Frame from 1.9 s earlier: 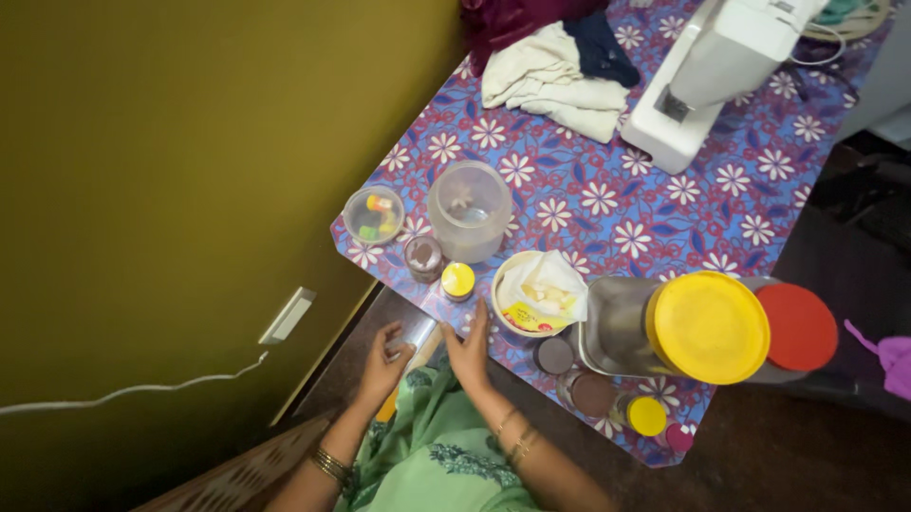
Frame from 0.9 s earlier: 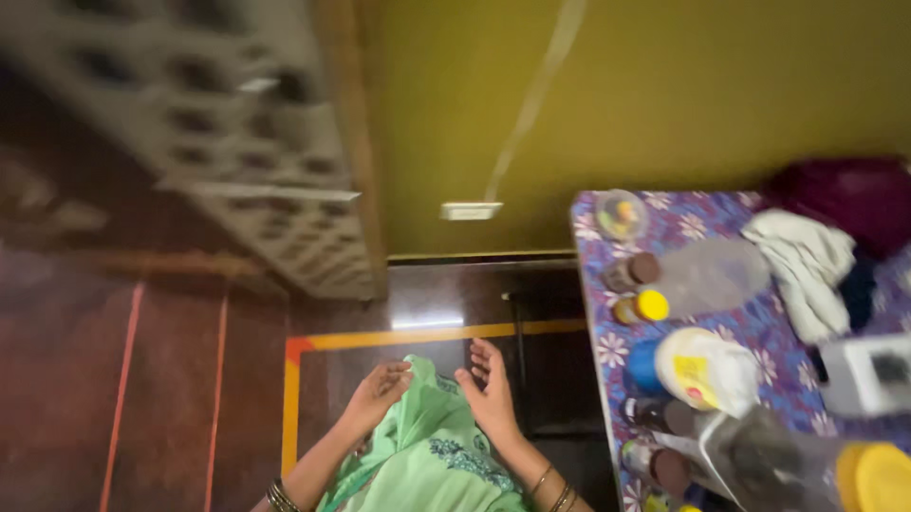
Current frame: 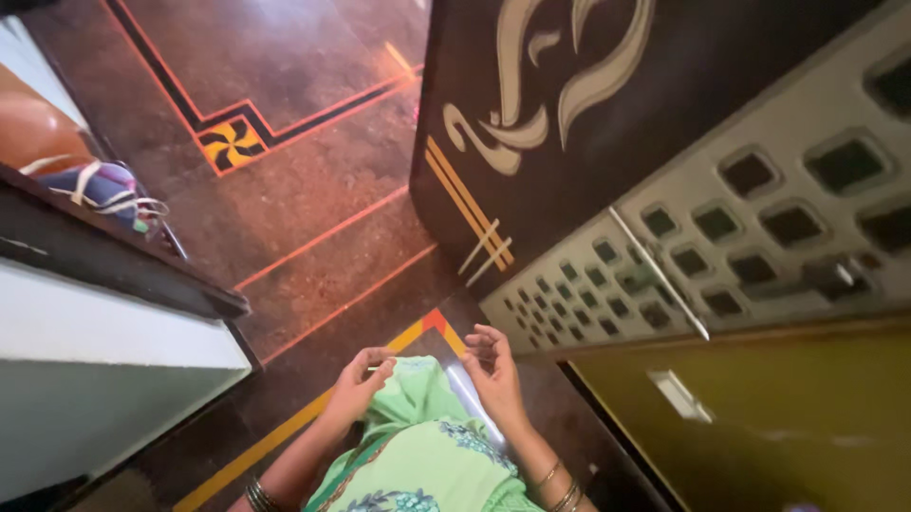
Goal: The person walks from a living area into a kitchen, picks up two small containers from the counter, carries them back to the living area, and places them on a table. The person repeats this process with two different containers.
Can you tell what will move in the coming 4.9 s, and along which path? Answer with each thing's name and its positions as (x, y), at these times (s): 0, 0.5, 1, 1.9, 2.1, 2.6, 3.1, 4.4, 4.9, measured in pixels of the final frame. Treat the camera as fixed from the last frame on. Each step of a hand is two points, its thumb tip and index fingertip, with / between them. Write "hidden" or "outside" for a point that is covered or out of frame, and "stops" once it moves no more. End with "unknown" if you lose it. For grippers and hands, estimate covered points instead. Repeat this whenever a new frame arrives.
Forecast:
left hand: (390, 365)/(392, 357) (429, 264)/(432, 257) (332, 197)/(334, 190) (224, 17)/(229, 17) outside outside outside outside outside
right hand: (466, 361)/(477, 333) (487, 270)/(494, 247) (369, 172)/(368, 151) outside outside outside outside outside outside

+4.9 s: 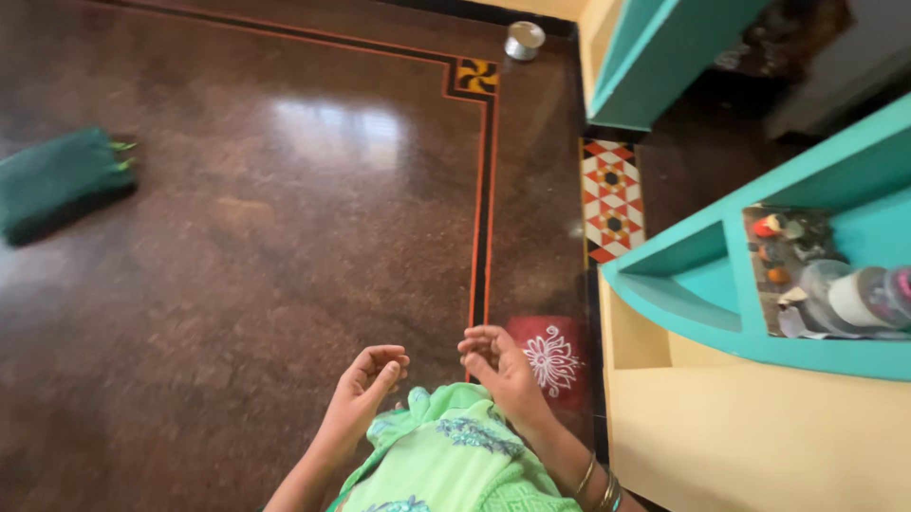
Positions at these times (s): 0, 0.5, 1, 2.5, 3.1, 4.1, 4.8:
left hand: (394, 366)/(402, 355) (500, 220)/(506, 219) (556, 135)/(561, 140) (764, 12)/(761, 24) (843, 13)/(842, 22) outside outside
right hand: (469, 359)/(467, 337) (547, 230)/(550, 217) (594, 141)/(598, 132) (795, 30)/(792, 37) (874, 24)/(874, 32) outside outside

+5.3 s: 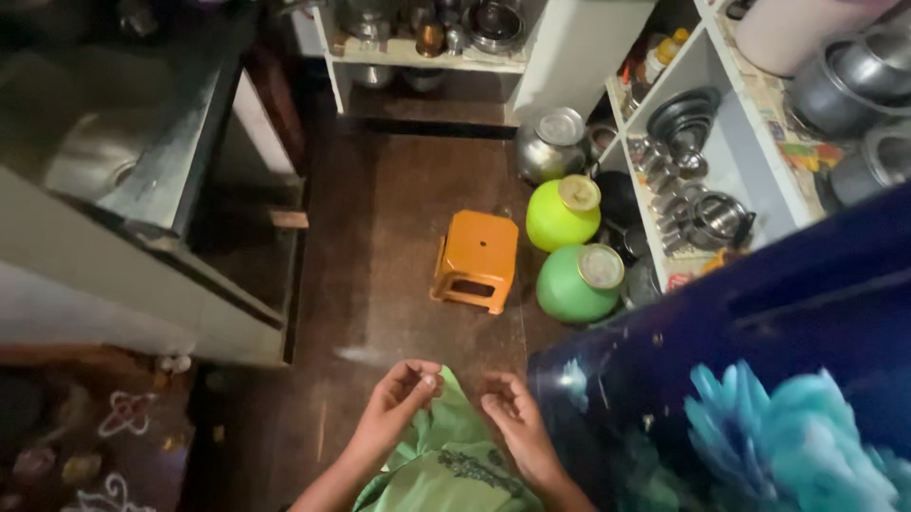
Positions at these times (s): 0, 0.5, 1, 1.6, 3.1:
left hand: (430, 383)/(437, 373) (451, 218)/(455, 214) (410, 122)/(415, 124) (373, 38)/(378, 40) outside
right hand: (485, 397)/(486, 378) (504, 229)/(503, 218) (443, 141)/(441, 133) (408, 50)/(410, 43) outside

